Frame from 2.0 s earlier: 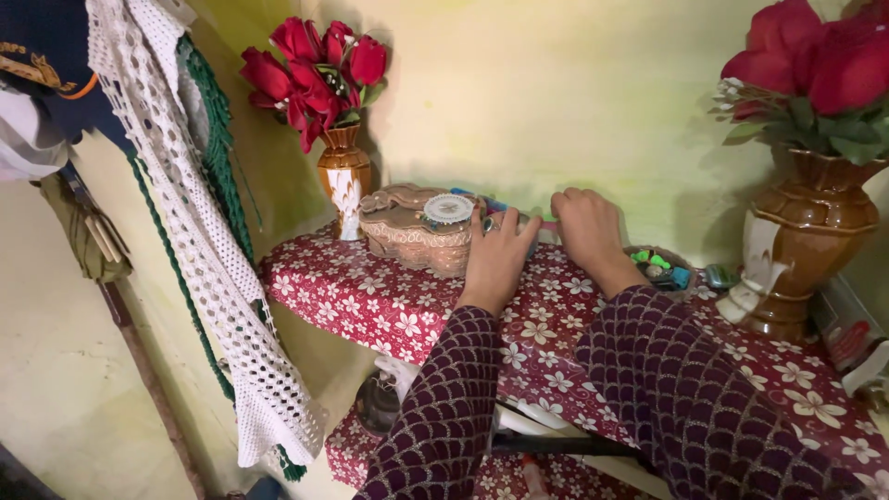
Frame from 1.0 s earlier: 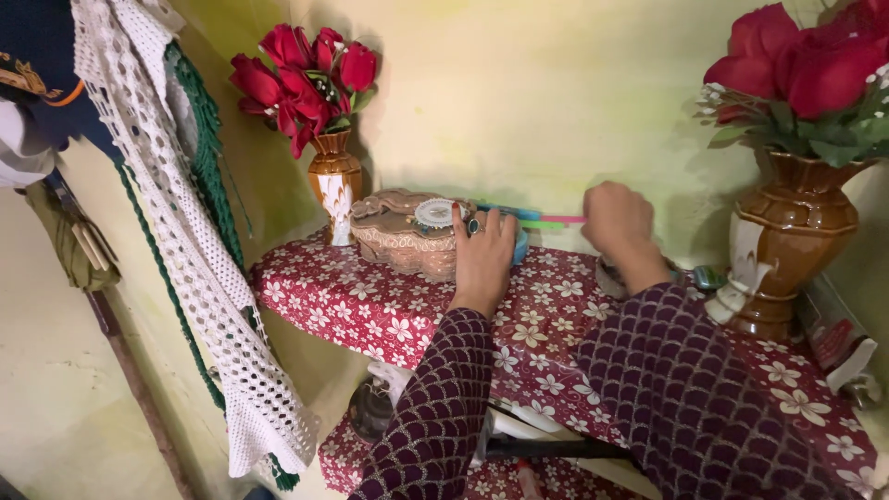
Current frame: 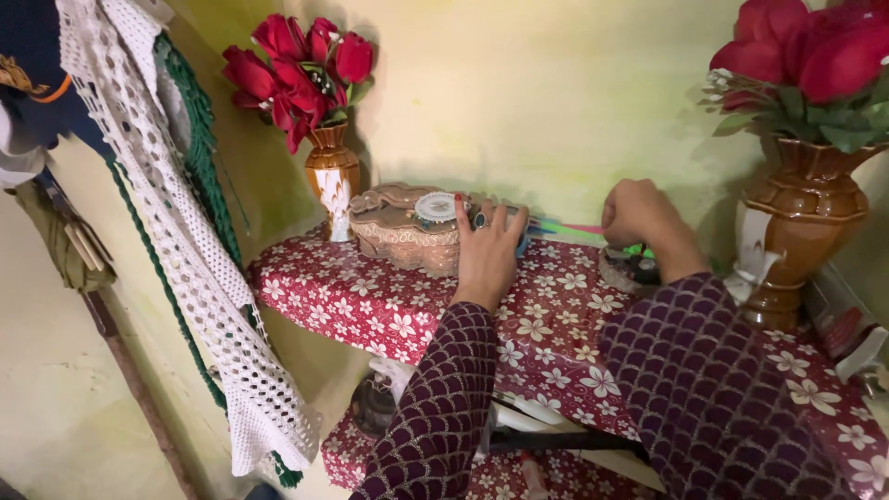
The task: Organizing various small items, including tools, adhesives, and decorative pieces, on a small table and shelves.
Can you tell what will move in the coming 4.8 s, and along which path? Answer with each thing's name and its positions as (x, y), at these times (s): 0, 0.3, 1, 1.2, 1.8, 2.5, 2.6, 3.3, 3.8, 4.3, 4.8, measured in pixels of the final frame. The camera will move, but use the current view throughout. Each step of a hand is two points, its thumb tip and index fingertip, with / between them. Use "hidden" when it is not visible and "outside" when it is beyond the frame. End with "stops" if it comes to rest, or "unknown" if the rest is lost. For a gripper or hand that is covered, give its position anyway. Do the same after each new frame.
pink plastic stick: (582, 228) (570, 240) (546, 232) (546, 232) (546, 232) (546, 232) (546, 232) (546, 232) (546, 232) hidden hidden
left hand: (501, 243)/(522, 206) (498, 243)/(519, 205) (516, 244)/(512, 206) (516, 240)/(508, 211) (514, 239)/(508, 218) (517, 241)/(509, 220) (515, 241)/(509, 220) (512, 247)/(502, 220) (507, 245)/(497, 214) (513, 293)/(489, 247) outside
right hand: (613, 235)/(607, 227) (610, 235)/(601, 230) (565, 230)/(554, 219) (562, 230)/(557, 220) (566, 223)/(566, 215) (562, 223)/(551, 216) (574, 222)/(562, 217) (571, 233)/(561, 231) (559, 227)/(557, 224) (556, 159)/(563, 160) outside

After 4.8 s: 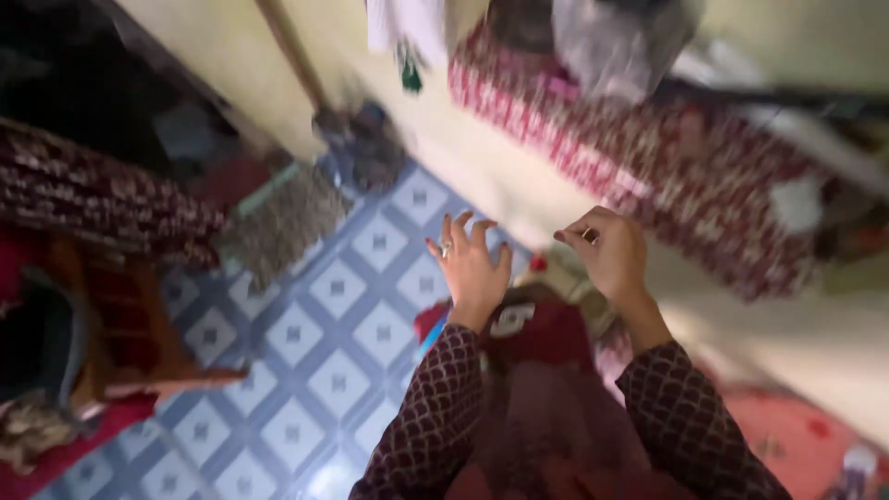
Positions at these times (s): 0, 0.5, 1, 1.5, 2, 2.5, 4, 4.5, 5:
round blue tape case: hidden hidden hidden (466, 420) (466, 420) (466, 420) (466, 435) (480, 427) (502, 475)
left hand: (505, 248)/(490, 224) (473, 378)/(468, 357) (485, 419)/(481, 396) outside outside outside/(488, 489) (466, 463)/(464, 464) (456, 462)/(458, 454) (465, 481)/(463, 474)
right hand: (559, 236)/(569, 234) (534, 385)/(540, 383) (546, 435)/(559, 446) outside outside (507, 473)/(515, 434) (478, 435)/(468, 417) (483, 430)/(495, 418) (501, 472)/(510, 463)

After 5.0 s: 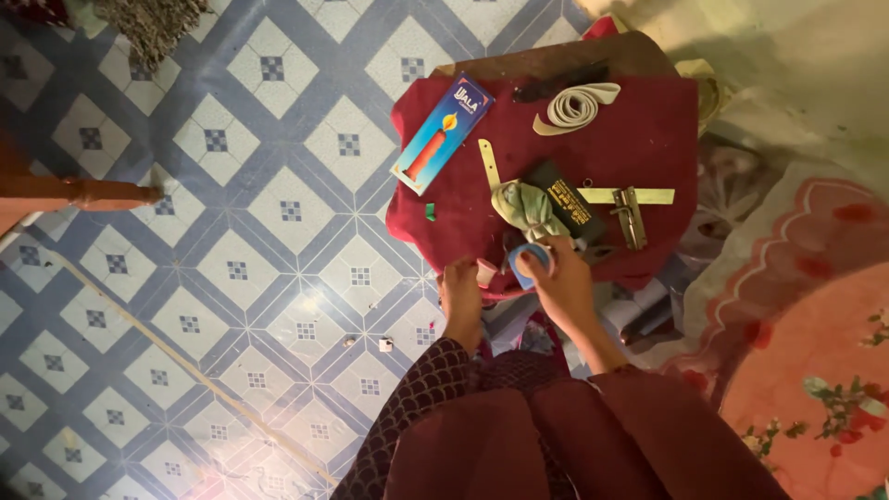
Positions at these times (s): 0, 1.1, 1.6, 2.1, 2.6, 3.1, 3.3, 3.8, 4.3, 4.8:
round blue tape case: (529, 262) hidden (586, 319) hidden hidden hidden hidden hidden hidden hidden
small pink and white tape roll: (483, 272) (540, 268) hidden hidden hidden hidden hidden hidden hidden hidden
left hand: (473, 266)/(469, 258) (515, 273)/(538, 232) outside unknown
right hand: (525, 257)/(537, 244) (560, 259)/(544, 256) outside unknown

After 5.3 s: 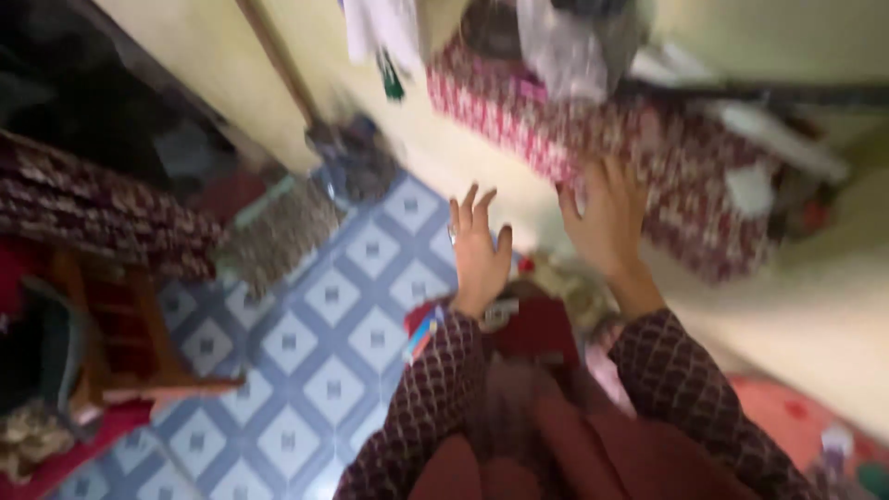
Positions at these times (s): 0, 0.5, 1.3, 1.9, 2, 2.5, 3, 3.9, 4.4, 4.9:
oblong black tool: hidden hidden (485, 361) (485, 361) (485, 361) (463, 390) (444, 458) outside outside (371, 489)
left hand: (507, 231)/(492, 193) (486, 372)/(480, 334) (485, 446)/(476, 415) (477, 426)/(462, 407) (473, 435)/(462, 419) (453, 423)/(448, 409) (408, 449)/(426, 419) (340, 470)/(385, 416) (330, 475)/(356, 428) (340, 458)/(365, 411)
right hand: (565, 187)/(578, 163) (551, 378)/(559, 361) (540, 467)/(544, 445) (494, 413)/(492, 395) (493, 405)/(489, 390) (469, 394)/(473, 374) (450, 425)/(448, 413) outside/(333, 447) (368, 498)/(362, 479) (365, 481)/(369, 447)

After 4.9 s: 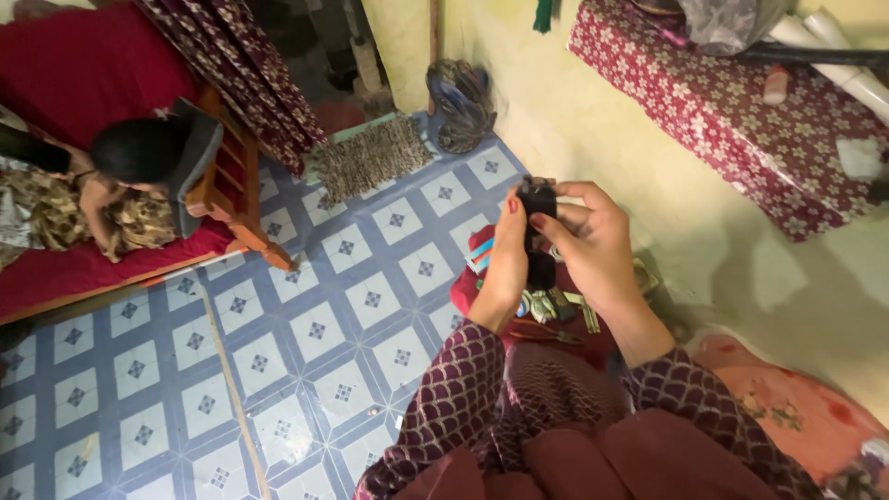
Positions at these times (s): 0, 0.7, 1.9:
oblong black tool: (539, 229) (540, 220) outside
left hand: (513, 202)/(531, 184) (502, 194)/(532, 204) outside
right hand: (541, 216)/(553, 191) (580, 238)/(578, 251) outside

